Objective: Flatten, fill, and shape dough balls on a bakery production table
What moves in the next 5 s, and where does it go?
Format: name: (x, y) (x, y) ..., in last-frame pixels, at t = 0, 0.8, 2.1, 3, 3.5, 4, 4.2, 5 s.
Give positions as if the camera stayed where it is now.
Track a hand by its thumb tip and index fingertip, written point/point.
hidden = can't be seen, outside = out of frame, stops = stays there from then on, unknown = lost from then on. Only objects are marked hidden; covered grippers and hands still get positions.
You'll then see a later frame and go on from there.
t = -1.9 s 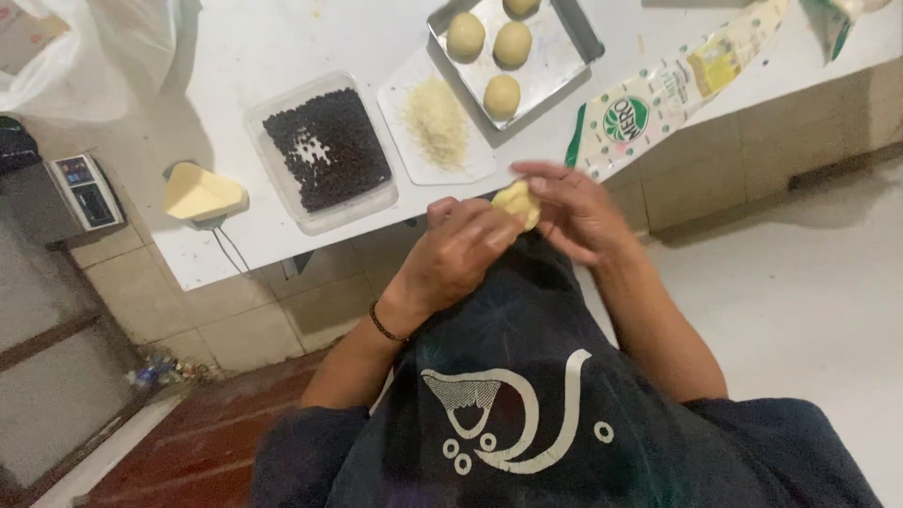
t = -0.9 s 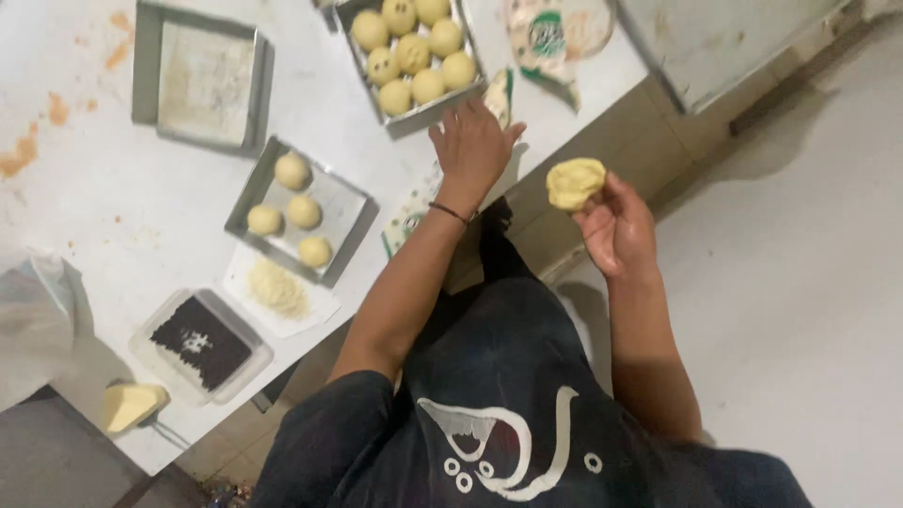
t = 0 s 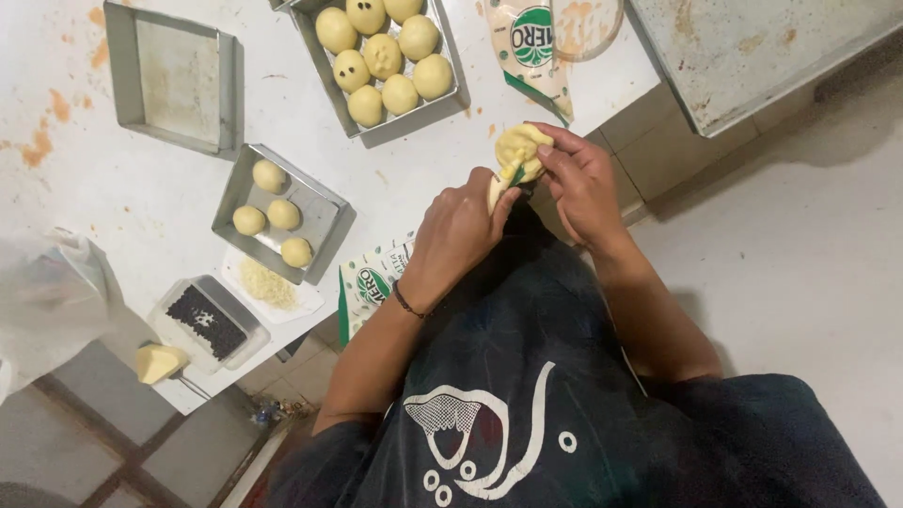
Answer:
yellow dough piece: (522, 150) (519, 133) (353, 239) (288, 292) (269, 313) (261, 324) (266, 335) (266, 360)
Mero piping bag with yellow label: (416, 250) (403, 237) (398, 229) stops
left hand: (514, 191)/(486, 195) (496, 176)/(475, 178) (309, 252)/(316, 242) (253, 301)/(259, 291) (267, 329)/(269, 312) (284, 349)/(270, 322) (277, 349)/(273, 334) (271, 368)/(262, 364)
right hand: (542, 149)/(531, 126) (545, 121)/(526, 106) (384, 232)/(400, 184) (310, 294)/(316, 251) (283, 327)/(284, 292) (274, 342)/(263, 318) (282, 333)/(273, 306) (277, 352)/(258, 320)

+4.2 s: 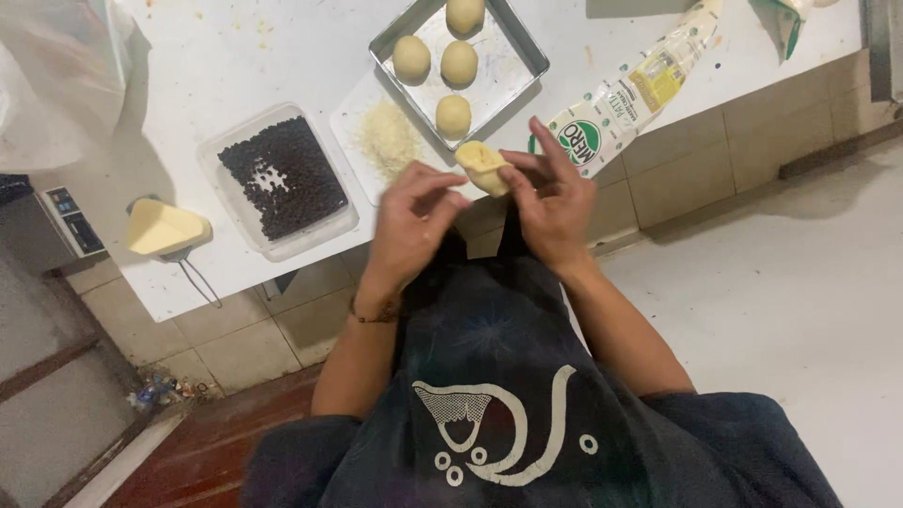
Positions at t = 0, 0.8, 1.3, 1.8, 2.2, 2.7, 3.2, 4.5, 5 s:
yellow dough piece: (483, 167) (483, 195) (483, 198) (485, 197) (484, 210) (496, 268) (509, 212) (508, 200) (505, 198)
left hand: (465, 199)/(467, 178) (481, 208)/(476, 198) (473, 218)/(466, 208) (486, 215)/(484, 206) (480, 217)/(476, 210) (492, 274)/(498, 261) (498, 224)/(489, 210) (501, 210)/(503, 213) (503, 205)/(502, 207)
right hand: (501, 170)/(535, 119) (496, 189)/(517, 127) (504, 222)/(566, 45) (498, 202)/(488, 178) (493, 218)/(501, 188) (490, 292)/(475, 97) (591, 221)/(530, 139) (559, 142)/(478, 143) (535, 164)/(477, 171)

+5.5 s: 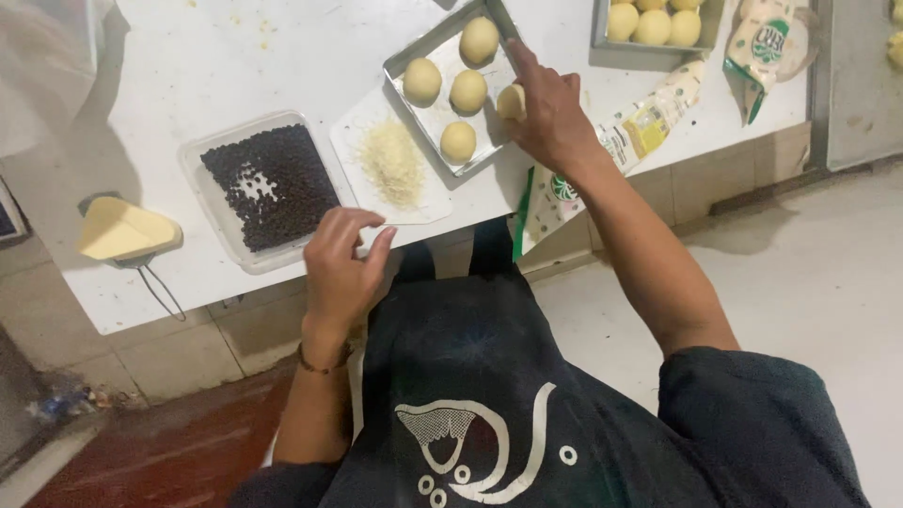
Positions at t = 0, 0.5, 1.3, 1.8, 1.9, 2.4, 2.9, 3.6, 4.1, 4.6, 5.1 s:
yellow dough piece: (512, 103) (527, 118) (527, 125) (521, 119) (523, 113) (526, 114) hidden hidden (520, 119) stops
left hand: (393, 228)/(386, 225) (348, 229)/(338, 233) (350, 211)/(336, 215) (355, 212)/(344, 214) (356, 212)/(345, 215) (350, 216)/(337, 218) (339, 221)/(333, 223) (403, 201)/(395, 202) (612, 199)/(625, 152) (673, 168)/(688, 122) (722, 157)/(738, 116)
right hand: (510, 118)/(511, 43) (543, 117)/(552, 109) (545, 113)/(552, 117) (520, 130)/(541, 126) (525, 119)/(538, 124) (535, 113)/(555, 122) (491, 102)/(488, 95) (486, 116)/(496, 93) outside outside outside

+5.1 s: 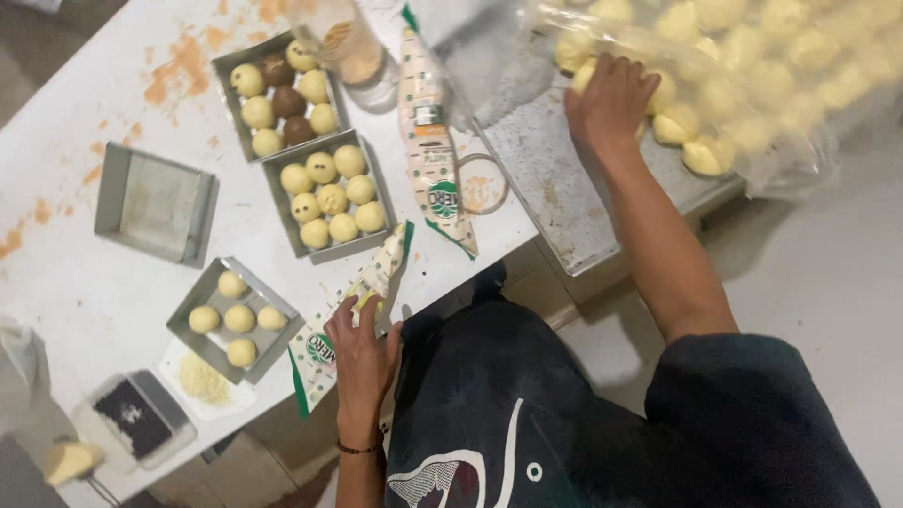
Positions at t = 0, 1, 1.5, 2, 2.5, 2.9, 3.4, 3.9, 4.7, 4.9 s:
yellow dough piece: (587, 76) (419, 323) (284, 394) (258, 463) (249, 478) (234, 490) (268, 477) (353, 370) (405, 331) (392, 330)
left hand: (396, 323)/(378, 297) (398, 344)/(369, 308) (261, 420)/(268, 411) (233, 481)/(233, 460) outside/(191, 443) outside/(193, 456) (250, 503)/(240, 461) (309, 438)/(266, 387) (387, 340)/(382, 331) (382, 356)/(359, 320)
right hand: (566, 88)/(601, 68) (431, 319)/(432, 300) (282, 431)/(292, 354) (259, 459)/(264, 425) (257, 480)/(264, 454) (228, 497)/(245, 446) (261, 500)/(306, 418) (353, 385)/(357, 352) (404, 338)/(393, 310) (383, 325)/(380, 319)

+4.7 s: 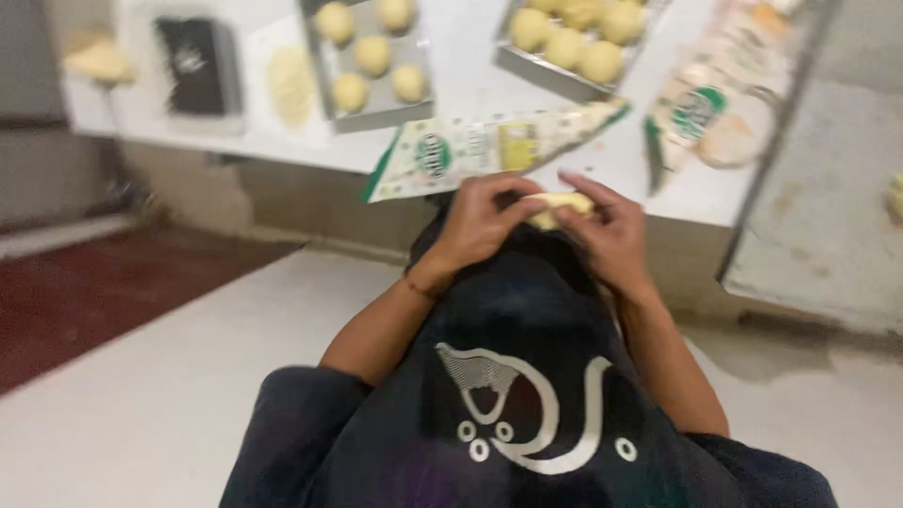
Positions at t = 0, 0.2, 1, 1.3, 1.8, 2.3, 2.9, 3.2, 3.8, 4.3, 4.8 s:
yellow dough piece: (559, 210) (552, 198) (451, 203) (393, 208) (478, 212) (582, 243) (745, 242) (749, 232) (750, 280) (689, 304) (650, 327)
Mero piping bag with orange label: (720, 71) (720, 71) (720, 71) (720, 71) (720, 71) (720, 71) (720, 71) (720, 71) (757, 43) (695, 135) (675, 124)
left hand: (547, 204)/(544, 192) (536, 216)/(531, 162) (444, 205)/(446, 181) (367, 211)/(390, 169) (386, 224)/(404, 171) (399, 189)/(407, 169) (568, 128)/(584, 98) (570, 140)/(603, 104) (714, 109)/(740, 22) (663, 96)/(772, 109) (716, 77)/(699, 75)
right hand: (556, 215)/(564, 180) (555, 188)/(550, 178) (444, 204)/(461, 181) (397, 199)/(400, 193) (481, 224)/(502, 196) (595, 256)/(595, 251) (770, 249)/(769, 237) (772, 245)/(770, 221) (764, 293)/(774, 276) (698, 309)/(704, 296) (658, 333)/(663, 324)

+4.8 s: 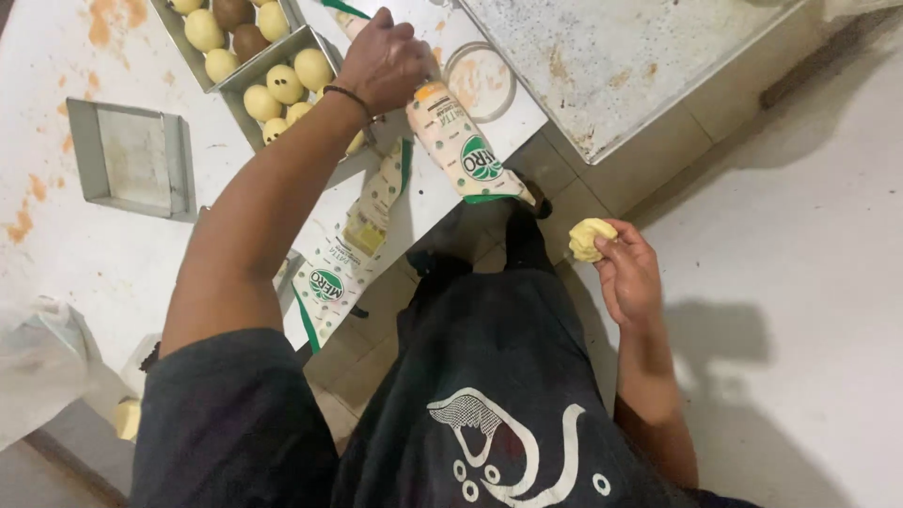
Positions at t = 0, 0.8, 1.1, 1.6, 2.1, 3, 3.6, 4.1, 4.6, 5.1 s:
yellow dough piece: (591, 238) (572, 252) (562, 240) (549, 208) (552, 188) (547, 206) (546, 193) (550, 194) (549, 177) (549, 172)
Mero piping bag with orange label: (439, 107) (423, 104) (425, 108) (425, 126) (435, 148) (412, 143) (424, 164) (442, 161) (432, 161) (431, 157)
left hand: (422, 59)/(411, 71) (445, 114)/(452, 98) (485, 146)/(484, 144) (461, 153)/(464, 160) (490, 176)/(487, 181) (457, 156)/(451, 162) (494, 181)/(490, 189) (524, 207)/(519, 188) (515, 206)/(504, 188) (505, 191)/(498, 190)
right hand: (600, 238)/(600, 225) (576, 252)/(576, 239) (563, 240)/(568, 224) (560, 207)/(559, 191) (560, 185)/(560, 174) (554, 205)/(548, 190) (557, 211)/(548, 178) (559, 223)/(550, 176) (560, 212)/(553, 159) (562, 201)/(553, 152)

